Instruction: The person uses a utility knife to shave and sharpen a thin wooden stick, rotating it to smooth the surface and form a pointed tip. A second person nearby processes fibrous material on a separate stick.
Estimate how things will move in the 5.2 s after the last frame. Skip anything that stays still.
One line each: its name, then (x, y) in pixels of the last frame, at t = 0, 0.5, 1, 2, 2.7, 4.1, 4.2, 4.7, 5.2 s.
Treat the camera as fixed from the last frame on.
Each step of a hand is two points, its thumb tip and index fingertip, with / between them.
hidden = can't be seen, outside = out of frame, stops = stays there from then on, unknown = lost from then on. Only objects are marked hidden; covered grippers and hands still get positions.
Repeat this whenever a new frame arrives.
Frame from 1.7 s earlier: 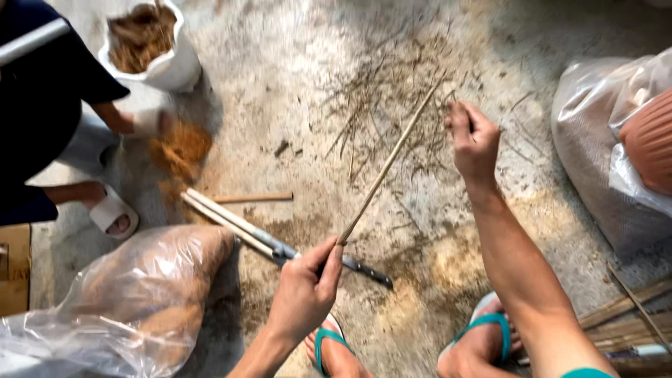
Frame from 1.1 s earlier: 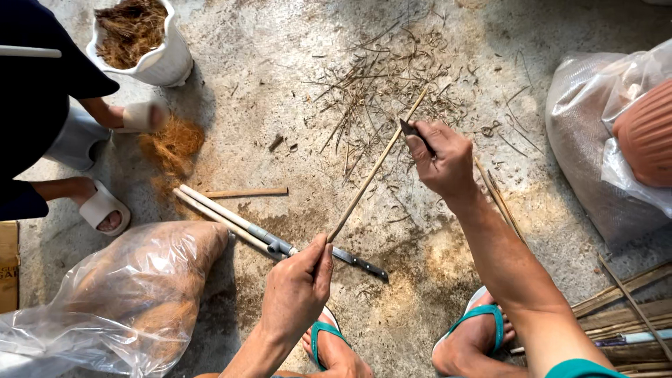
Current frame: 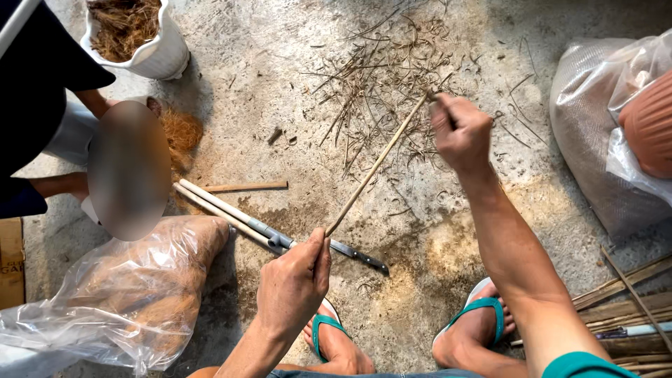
thin bamboo stick: (384, 155) (376, 153) (337, 125) (382, 140) (381, 155) (320, 164) (306, 158) (294, 157) (302, 161)
small black utility knife: (442, 108) (465, 102) (413, 133) (430, 116) (432, 124) (359, 171) (338, 177) (306, 186) (319, 189)
left hand: (328, 249)/(325, 237) (321, 241)/(317, 227) (291, 220)/(285, 198) (320, 239)/(317, 213) (320, 243)/(318, 218) (284, 231)/(290, 221) (280, 229)/(288, 219) (277, 229)/(280, 215) (282, 231)/(283, 217)
right hand: (430, 111)/(428, 108) (466, 96)/(454, 97) (414, 129)/(401, 125) (416, 124)/(412, 118) (420, 126)/(419, 117) (356, 150)/(342, 143) (335, 168)/(324, 150) (301, 196)/(303, 178) (314, 187)/(317, 177)

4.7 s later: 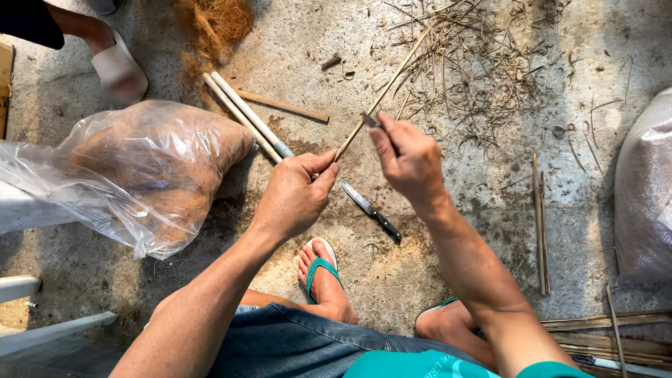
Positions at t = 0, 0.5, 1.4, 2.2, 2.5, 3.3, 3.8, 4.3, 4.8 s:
thin bamboo stick: (385, 90) (394, 98) (400, 129) (423, 126) (424, 110) (431, 117) (433, 114) (433, 120) (433, 124)
small black utility knife: (379, 129) (388, 137) (451, 101) (509, 96) (466, 117) (449, 121) (458, 109) (499, 95) (498, 99)
left hand: (337, 167)/(341, 152) (343, 171)/(346, 155) (348, 186)/(355, 168) (353, 189)/(360, 178) (351, 181)/(361, 173) (354, 193)/(364, 169) (357, 191)/(367, 166) (357, 194)/(367, 166) (359, 197)/(369, 173)
right hand: (371, 139)/(376, 119) (387, 133)/(387, 122) (451, 94)/(445, 97) (513, 79)/(507, 75) (461, 113)/(452, 104) (451, 113)/(448, 109) (455, 113)/(452, 105) (487, 91)/(479, 97) (489, 94)/(484, 92)

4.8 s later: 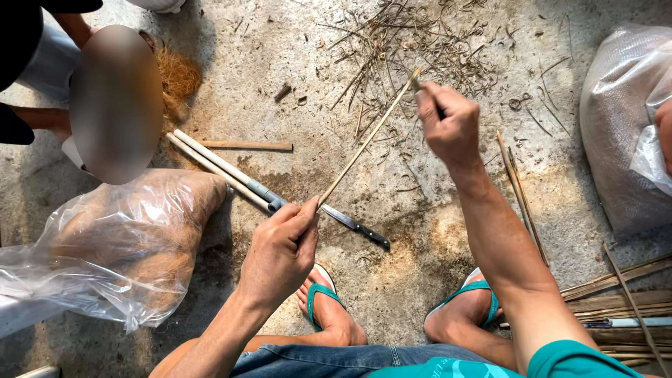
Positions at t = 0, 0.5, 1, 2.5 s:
small black utility knife: (428, 99) (416, 114) (416, 108) (396, 130)
left hand: (317, 225)/(321, 200) (317, 226)/(321, 200) (317, 226)/(324, 201) (313, 219)/(327, 219)
right hand: (418, 97)/(416, 94) (411, 103)/(411, 102) (417, 97)/(414, 100) (393, 129)/(389, 118)

